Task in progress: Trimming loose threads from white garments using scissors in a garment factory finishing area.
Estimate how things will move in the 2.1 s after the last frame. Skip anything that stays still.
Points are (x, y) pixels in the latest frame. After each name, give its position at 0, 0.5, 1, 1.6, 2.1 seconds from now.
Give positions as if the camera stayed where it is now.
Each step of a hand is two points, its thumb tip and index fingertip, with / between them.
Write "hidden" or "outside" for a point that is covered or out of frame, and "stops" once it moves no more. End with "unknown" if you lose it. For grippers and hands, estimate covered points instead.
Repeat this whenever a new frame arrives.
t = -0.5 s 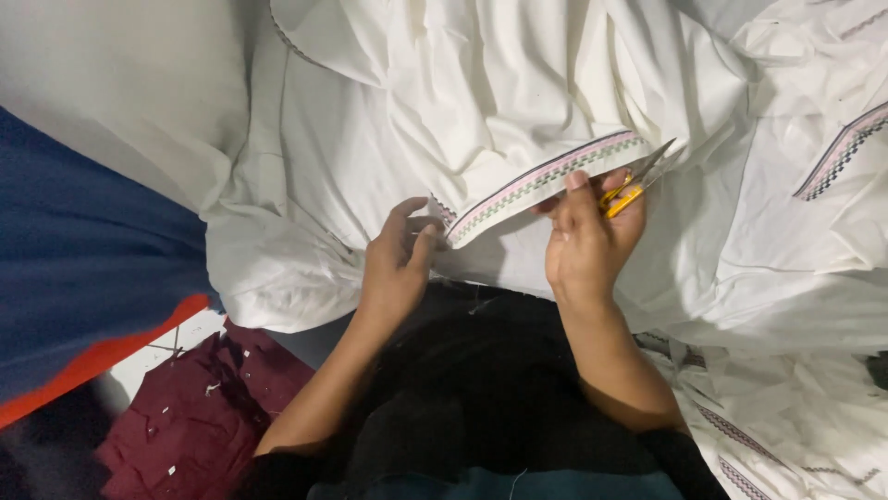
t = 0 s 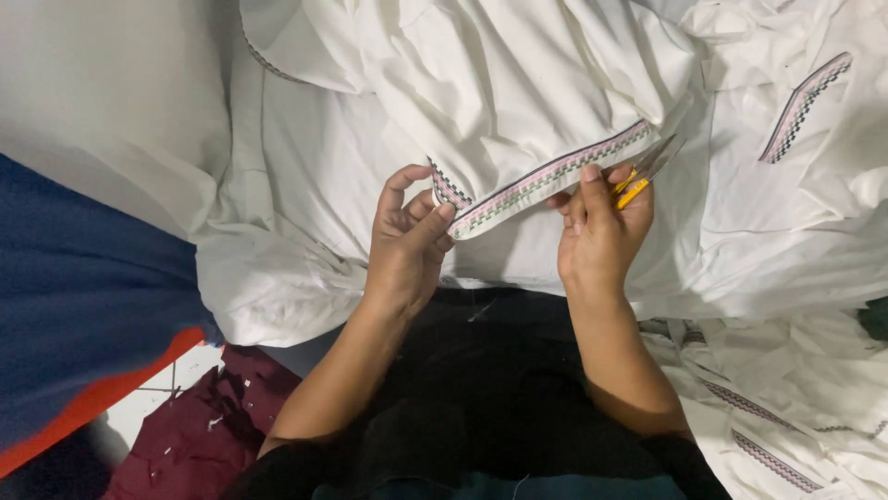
yellow-handled thread snips: (640, 178) (533, 266) (516, 253) (556, 255) (589, 213)
white garment with pink checkered trim: (520, 108) (509, 92) (517, 89) (512, 73) (521, 50)
left hand: (446, 209)/(425, 178) (456, 212)/(445, 171) (480, 221)/(470, 178) (491, 213)/(479, 166) (504, 186)/(497, 135)
right hand: (592, 168)/(614, 177) (508, 261)/(514, 249) (505, 233)/(508, 233) (523, 235)/(535, 228) (562, 200)/(557, 204)

